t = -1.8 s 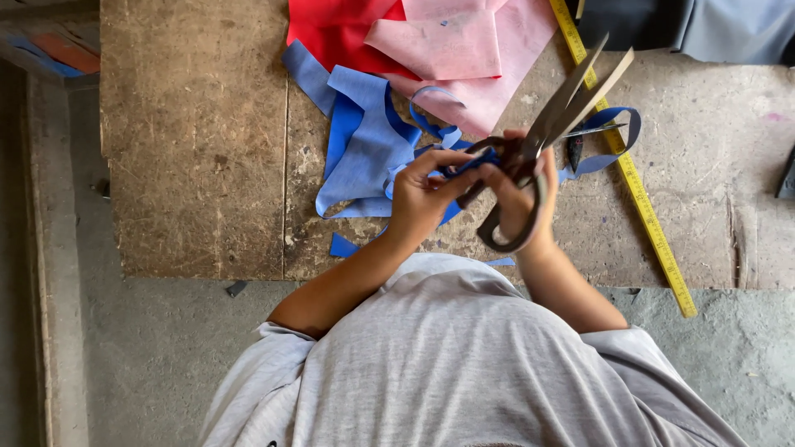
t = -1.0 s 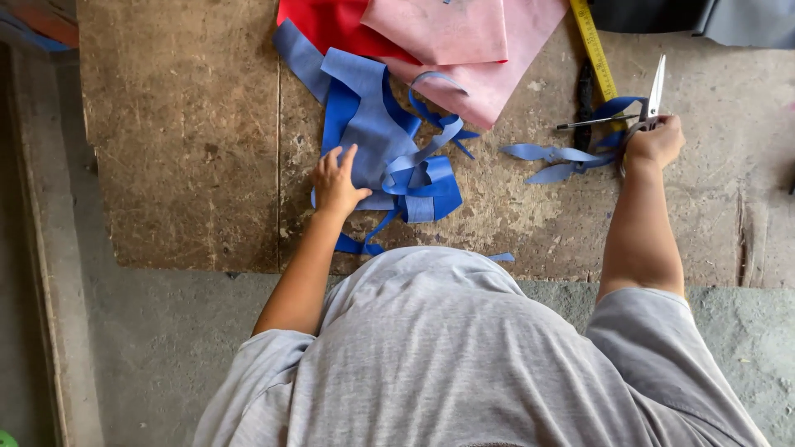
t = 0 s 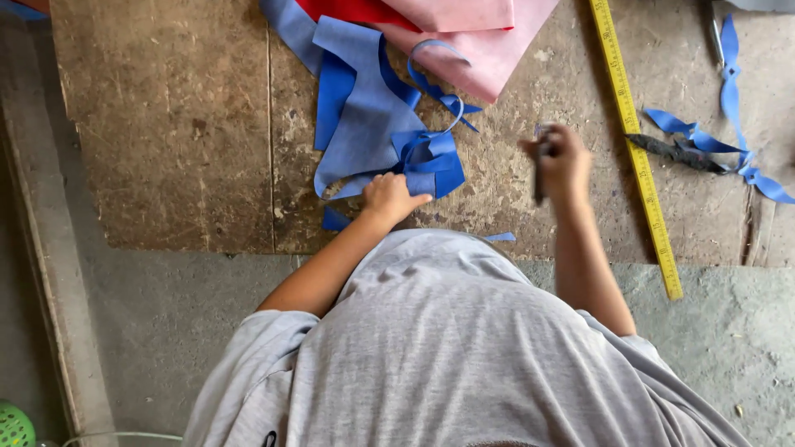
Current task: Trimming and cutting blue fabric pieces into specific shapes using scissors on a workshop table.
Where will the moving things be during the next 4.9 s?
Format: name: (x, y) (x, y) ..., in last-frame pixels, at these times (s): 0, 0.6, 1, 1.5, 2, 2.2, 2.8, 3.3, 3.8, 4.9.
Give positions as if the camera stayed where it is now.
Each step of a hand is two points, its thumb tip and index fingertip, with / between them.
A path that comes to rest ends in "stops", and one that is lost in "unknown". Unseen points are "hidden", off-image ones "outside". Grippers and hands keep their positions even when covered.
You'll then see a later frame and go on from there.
large metal scissors: (542, 155) (498, 128) (479, 174) (471, 198) (461, 219) (462, 224) (462, 220) (450, 218) (457, 218) (483, 183)
wide blue fabric strip with woven backing: (429, 171) (411, 57) (422, 153) (421, 175) (382, 105) (402, 109) (415, 113) (419, 118) (430, 116) (440, 140)
left hand: (430, 200)/(403, 188) (412, 81)/(367, 3) (428, 156)/(431, 120) (420, 161)/(421, 119) (405, 174)/(366, 101) (414, 188)/(388, 114) (419, 192)/(400, 119) (423, 174)/(396, 127) (432, 171)/(403, 119) (428, 156)/(391, 71)
right hand: (521, 145)/(543, 133) (476, 143)/(483, 116) (466, 203)/(453, 155) (432, 228)/(449, 200) (437, 250)/(435, 195) (438, 262)/(438, 199) (436, 256)/(438, 212) (426, 256)/(416, 215) (437, 246)/(427, 215) (435, 223)/(457, 175)

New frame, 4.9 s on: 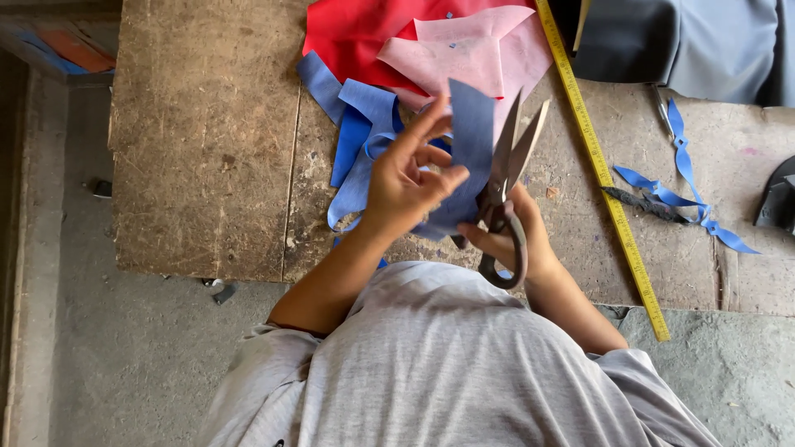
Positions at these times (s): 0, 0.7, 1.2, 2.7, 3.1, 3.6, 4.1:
large metal scissors: (499, 199) (536, 229) (539, 194) (470, 219) (468, 229) (480, 223) (484, 221)
wide blue fabric strip with woven backing: (467, 159) (498, 258) (489, 243) (439, 135) (423, 126) (455, 142) (462, 140)
left hand: (460, 168)/(437, 99) (482, 235)/(503, 221) (470, 248)/(472, 235) (441, 153)/(401, 98) (429, 146)/(392, 89) (458, 171)/(436, 105) (466, 188)/(464, 103)
right hand: (457, 234)/(477, 192) (536, 248)/(514, 222) (538, 213)/(518, 184) (454, 244)/(449, 207) (454, 253)/(447, 226) (463, 250)/(454, 209) (469, 245)/(462, 216)

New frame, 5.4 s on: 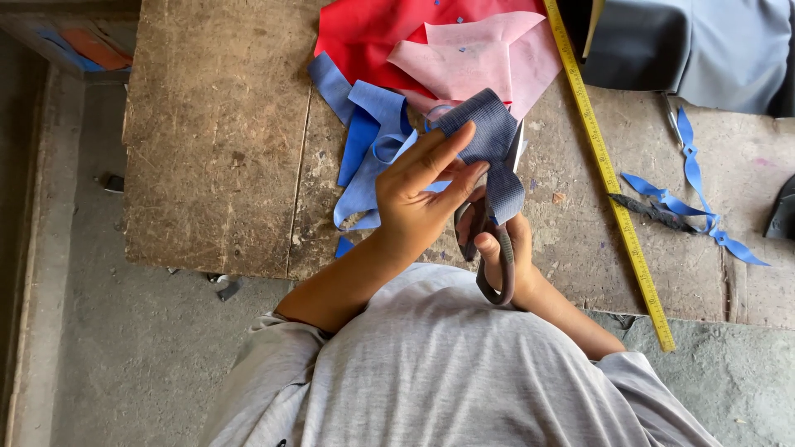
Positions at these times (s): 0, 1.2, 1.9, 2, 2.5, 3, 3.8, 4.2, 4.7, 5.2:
wide blue fabric strip with woven backing: (487, 139) (459, 131) (462, 137) (463, 142) (468, 145) (457, 134) (475, 131) (475, 136) (489, 133) (479, 109)
left hand: (485, 163)/(466, 122) (443, 154)/(442, 110) (449, 183)/(455, 110) (452, 193)/(463, 115) (456, 173)/(460, 105) (449, 158)/(443, 97) (472, 174)/(453, 107) (471, 181)/(456, 107) (464, 200)/(475, 112) (459, 156)/(469, 108)
right hand: (480, 239)/(464, 203) (480, 256)/(468, 220) (476, 254)/(465, 224) (479, 257)/(472, 227) (478, 261)/(475, 222) (475, 260)/(474, 226) (483, 258)/(464, 214) (485, 252)/(467, 224) (489, 241)/(483, 209) (479, 257)/(475, 222)

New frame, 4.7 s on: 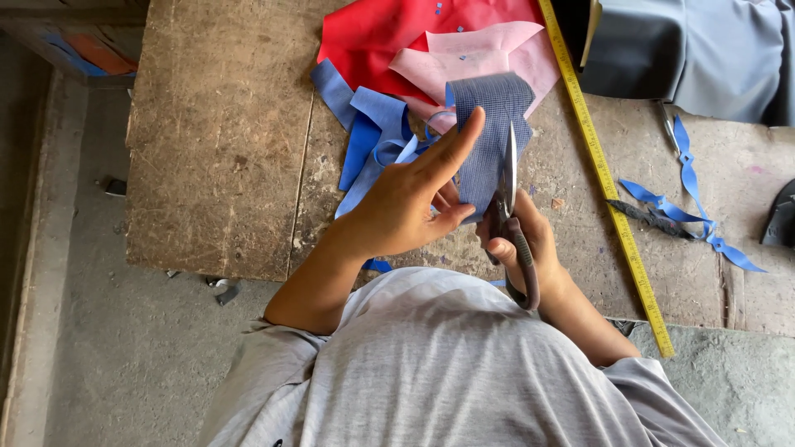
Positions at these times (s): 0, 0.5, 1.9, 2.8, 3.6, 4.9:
large metal scissors: (508, 219) (498, 227) (504, 224) (496, 216) (511, 206) (478, 212)
wide blue fabric strip with woven backing: (492, 137) (483, 113) (486, 122) (485, 127) (484, 162) (423, 118)
left hand: (466, 202)/(479, 116) (462, 158)/(473, 112) (461, 175)/(481, 122) (479, 171)/(458, 116) (471, 198)/(487, 143) (433, 136)/(406, 86)
right hand: (491, 243)/(484, 212) (481, 259)/(476, 225) (488, 266)/(481, 219) (487, 248)/(468, 207) (491, 237)/(487, 204) (465, 235)/(455, 209)

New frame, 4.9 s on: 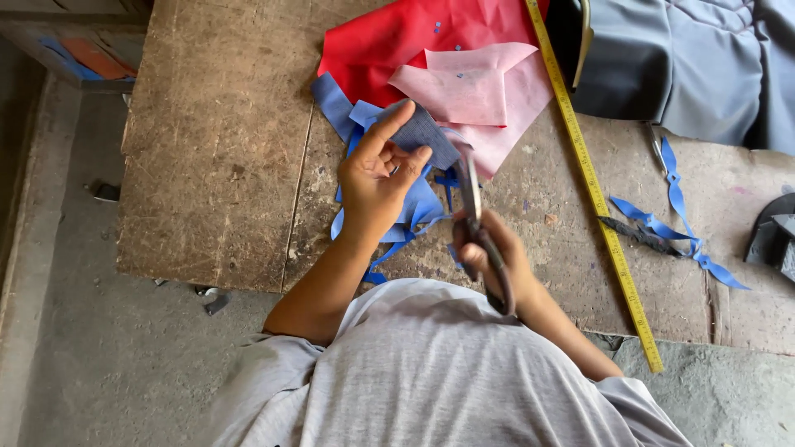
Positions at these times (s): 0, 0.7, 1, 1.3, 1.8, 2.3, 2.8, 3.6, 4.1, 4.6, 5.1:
wide blue fabric strip with woven backing: (422, 134) (439, 149) (429, 132) (449, 148) (462, 161) (461, 165) (469, 168) (454, 154) (457, 165) (443, 166) (451, 156)
left hand: (432, 152)/(406, 103) (444, 166)/(425, 119) (432, 161)/(395, 99) (452, 181)/(432, 114) (452, 201)/(468, 132) (455, 168)/(458, 138) (472, 181)/(452, 138) (440, 194)/(455, 139) (461, 190)/(460, 134) (440, 196)/(448, 127) (446, 197)/(454, 124)
right hand: (462, 249)/(452, 222) (452, 256)/(450, 223) (455, 260)/(451, 227) (464, 261)/(457, 230) (467, 273)/(462, 231) (469, 272)/(460, 236) (469, 260)/(446, 233) (470, 280)/(464, 233) (478, 274)/(450, 229) (468, 273)/(460, 243) (469, 283)/(460, 225)

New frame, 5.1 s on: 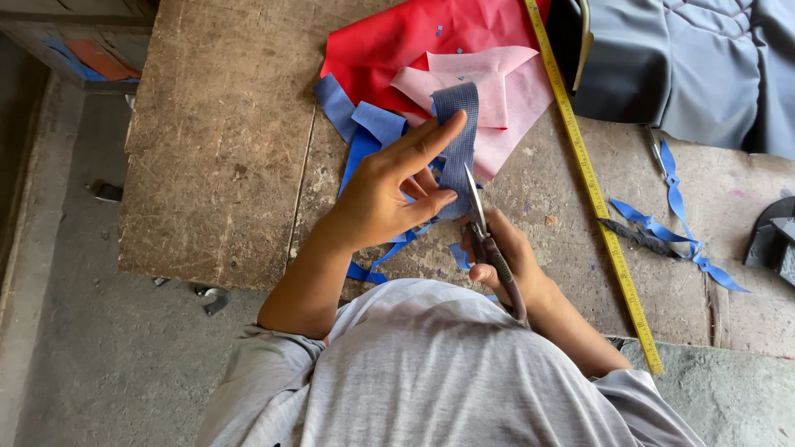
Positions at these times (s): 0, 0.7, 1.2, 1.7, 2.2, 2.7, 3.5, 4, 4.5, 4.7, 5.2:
large metal scissors: (482, 236) (485, 239) (481, 232) (490, 229) (489, 227) (492, 233) (497, 222) (518, 208) (548, 174) (554, 175) (551, 188)
wide blue fabric strip with woven backing: (456, 151) (461, 149) (441, 130) (460, 145) (465, 158) (461, 175) (483, 159) (472, 150) (482, 212) stops
left hand: (450, 192)/(460, 119) (462, 210)/(462, 123) (453, 167)/(429, 109) (464, 184)/(460, 126) (456, 199)/(455, 113) (435, 218)/(465, 131) (484, 184)/(460, 144) (469, 165)/(425, 112) (475, 193)/(490, 170) (474, 187)/(489, 164) (489, 207)/(492, 188)
right hand: (471, 279)/(462, 223) (473, 277)/(466, 238) (474, 266)/(458, 227) (476, 258)/(466, 232) (478, 257)/(471, 227) (477, 272)/(471, 228) (491, 259)/(469, 220) (506, 233)/(494, 200) (493, 202)/(525, 158) (497, 201)/(531, 160) (495, 208)/(530, 169)

